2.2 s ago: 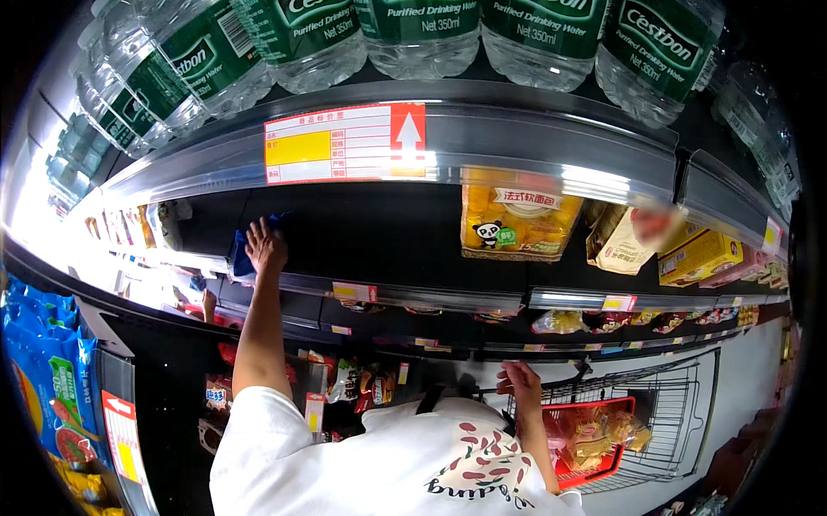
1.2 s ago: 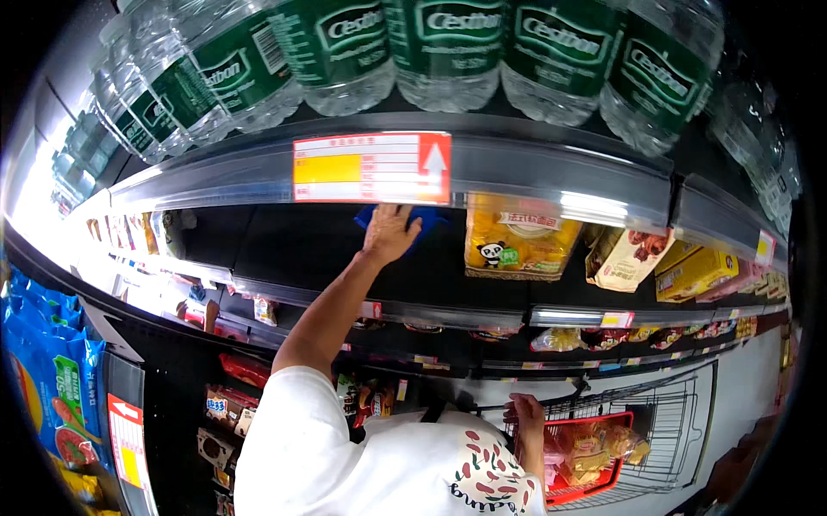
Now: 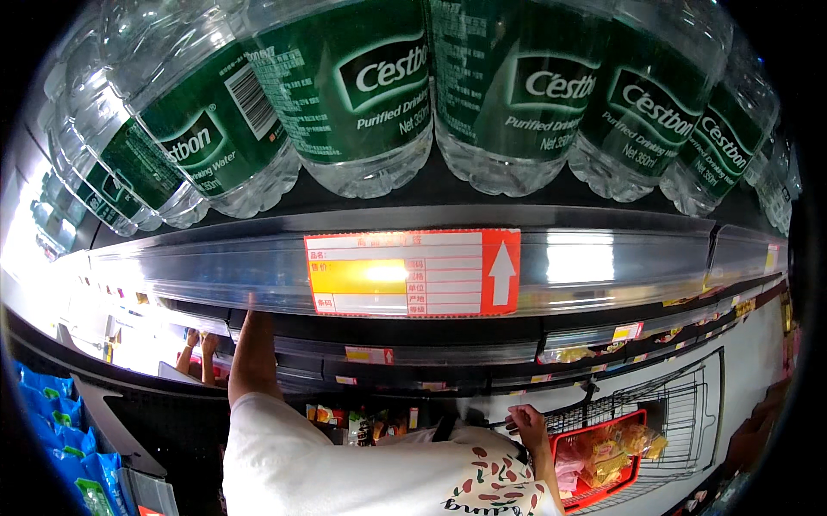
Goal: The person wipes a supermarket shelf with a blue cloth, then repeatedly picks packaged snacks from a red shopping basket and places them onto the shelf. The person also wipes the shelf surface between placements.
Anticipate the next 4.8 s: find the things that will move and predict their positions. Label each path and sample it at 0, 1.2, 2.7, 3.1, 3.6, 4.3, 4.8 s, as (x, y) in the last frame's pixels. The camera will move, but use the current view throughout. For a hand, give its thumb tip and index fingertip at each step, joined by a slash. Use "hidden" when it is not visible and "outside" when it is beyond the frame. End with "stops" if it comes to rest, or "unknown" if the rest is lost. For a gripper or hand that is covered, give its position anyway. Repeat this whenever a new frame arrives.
left hand: (267, 273)/(259, 272) (267, 260)/(258, 257) (316, 185)/(307, 175) (386, 192)/(376, 179) (403, 180)/(396, 169) (364, 208)/(352, 194) (254, 245)/(245, 240)

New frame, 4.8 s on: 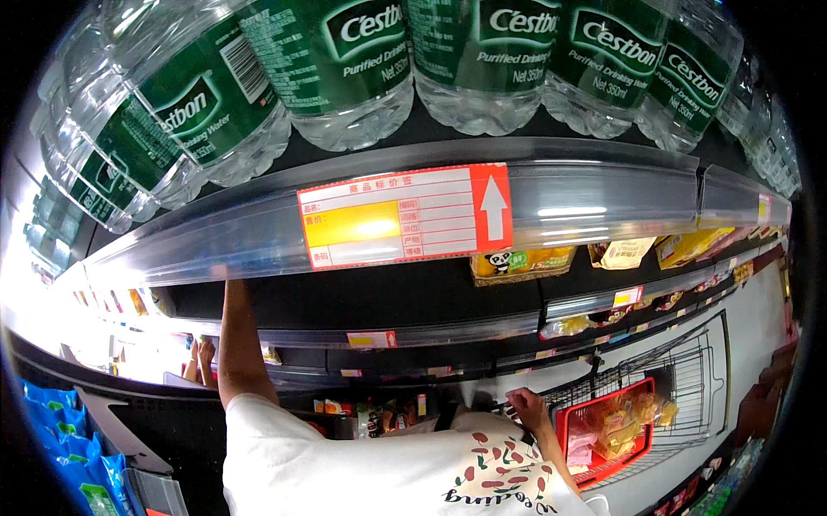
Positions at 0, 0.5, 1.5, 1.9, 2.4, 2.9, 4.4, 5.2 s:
blue cloth: hidden hidden (476, 339) (554, 371) (561, 410) (602, 470) (584, 482) (584, 482)
clear and gold bread bag: (615, 431) (615, 431) (615, 431) (615, 431) (615, 431) (615, 431) (621, 421) (625, 417)
left hand: (248, 244)/(238, 240) (365, 228)/(355, 217) (449, 315)/(474, 309) (531, 342)/(550, 345) (548, 406)/(550, 403) (537, 402)/(534, 405) (531, 410)/(528, 412) (567, 444)/(588, 368)
right hand: (510, 396)/(509, 396) (507, 393)/(508, 391) (558, 384)/(534, 379) (581, 385)/(572, 370) (580, 414)/(581, 419) (602, 477)/(607, 474) (618, 432)/(619, 436) (651, 422)/(657, 418)

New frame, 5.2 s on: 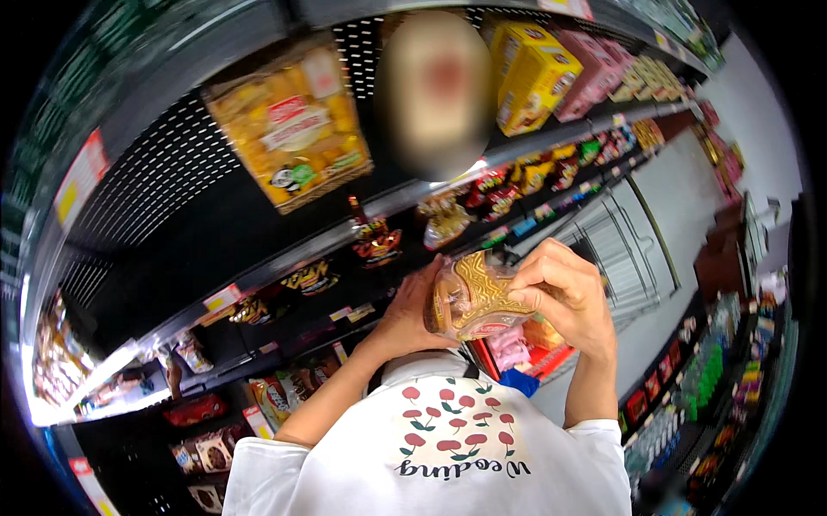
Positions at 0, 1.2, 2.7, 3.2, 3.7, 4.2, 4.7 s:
clear and gold bread bag: (476, 298) (152, 262) (122, 315) hidden hidden hidden hidden
left hand: (454, 346)/(438, 257) (195, 267)/(170, 260) (111, 299)/(104, 301) (124, 290)/(115, 295) (113, 294)/(106, 299) (106, 294)/(98, 299) (109, 286)/(98, 294)
right hand: (514, 296)/(522, 290) (211, 238)/(202, 205) (127, 279)/(125, 281) (142, 302)/(141, 292) (200, 328)/(196, 327) (239, 335)/(233, 332) (262, 337)/(258, 338)

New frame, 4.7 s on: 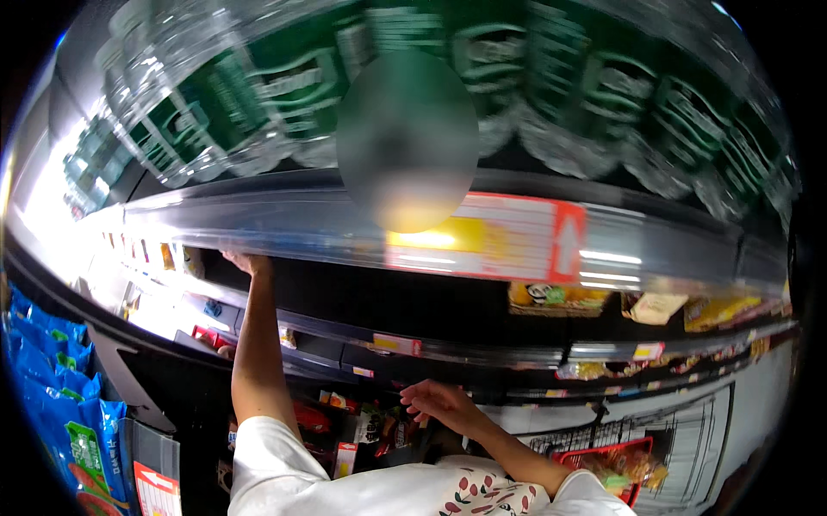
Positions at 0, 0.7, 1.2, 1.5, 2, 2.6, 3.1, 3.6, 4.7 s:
clear and gold bread bags: (640, 470) (640, 470) (640, 470) (641, 463) (649, 461) (692, 445) (547, 412) (319, 303) (228, 268)
left hand: (253, 228)/(235, 225) (498, 270)/(496, 282) (598, 381)/(576, 394) (578, 395)/(562, 411) (569, 410)/(557, 423) (579, 482)/(613, 413) (540, 437)/(519, 387) (359, 321)/(334, 305) (218, 262)/(207, 255)
right hand: (416, 401)/(405, 394) (555, 448)/(550, 442) (640, 482)/(634, 488) (652, 467)/(640, 484) (646, 468)/(644, 473) (689, 457)/(690, 460) (572, 443)/(584, 435) (437, 452)/(431, 425) (487, 403)/(484, 398)

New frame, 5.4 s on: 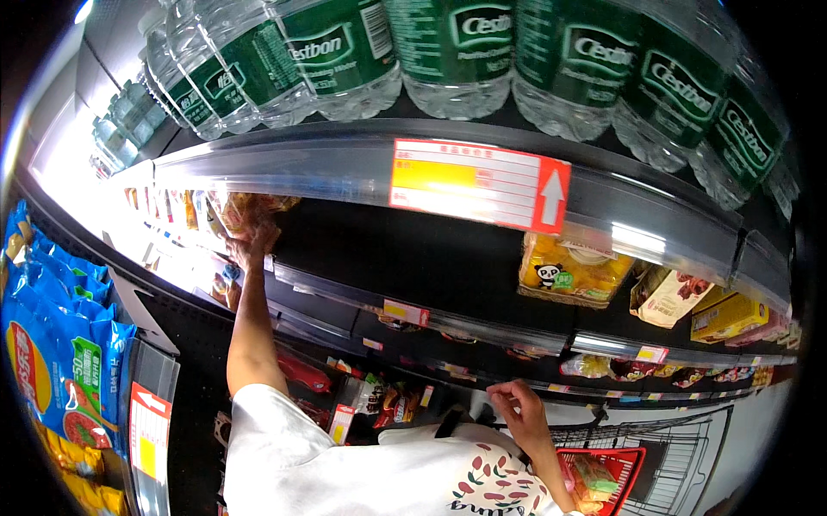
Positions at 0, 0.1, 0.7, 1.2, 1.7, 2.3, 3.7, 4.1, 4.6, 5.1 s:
green snack packs: (593, 473) (593, 473) (593, 473) (593, 473) (593, 473) (589, 474) (609, 420) (499, 347) (401, 235) (367, 213)
left hand: (262, 226)/(214, 229) (261, 221)/(215, 229) (388, 222)/(394, 218) (514, 316)/(509, 309) (515, 333)/(507, 306) (507, 338)/(498, 302) (561, 422)/(572, 362) (470, 338)/(478, 327) (360, 226)/(382, 221) (328, 186)/(330, 186)
right hand: (495, 398)/(493, 392) (498, 399)/(496, 394) (516, 415)/(518, 408) (552, 466)/(551, 463) (565, 495)/(564, 493) (577, 476)/(568, 480) (659, 444)/(661, 446) (565, 366)/(581, 341) (429, 269)/(449, 235) (381, 204)/(396, 183)

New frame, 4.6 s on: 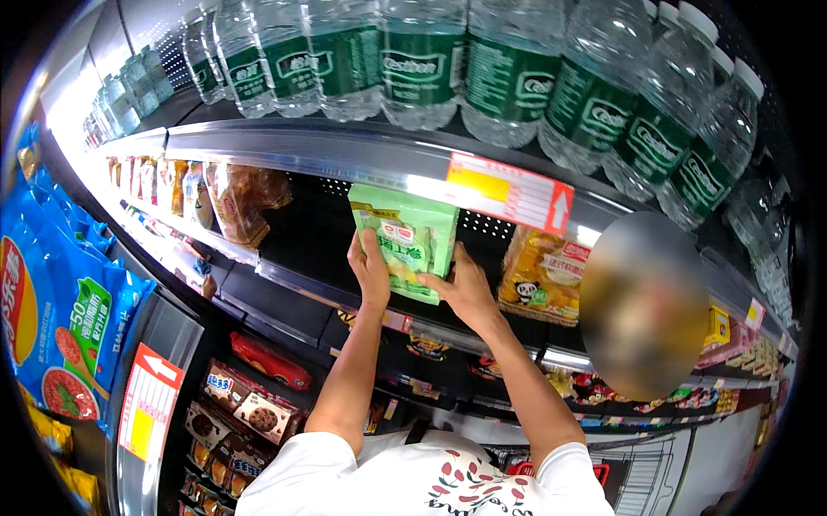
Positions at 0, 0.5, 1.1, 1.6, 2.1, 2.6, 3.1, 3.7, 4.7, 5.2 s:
green snack packs: (403, 241) (364, 221) hidden hidden hidden (377, 197) stops
yellow snack packs: (551, 510) (551, 510) (551, 510) (551, 510) (551, 510) (551, 510) (551, 510) (542, 505) (596, 489) (579, 464)
left hand: (364, 229)/(382, 229) (330, 189)/(330, 191) (332, 200)/(326, 194) (329, 194)/(324, 188) (325, 202)/(316, 197) (422, 272)/(419, 254) (540, 389)/(545, 383) (533, 425)/(535, 424) (532, 462)/(542, 447) (533, 459)/(559, 417)
right hand: (422, 277)/(442, 249) (375, 215)/(391, 197) (372, 206)/(384, 195) (377, 207)/(387, 198) (375, 220)/(381, 211) (457, 349)/(449, 349) (546, 470)/(537, 469) (537, 507)/(532, 510) (589, 509)/(588, 513) (618, 484)/(627, 484)

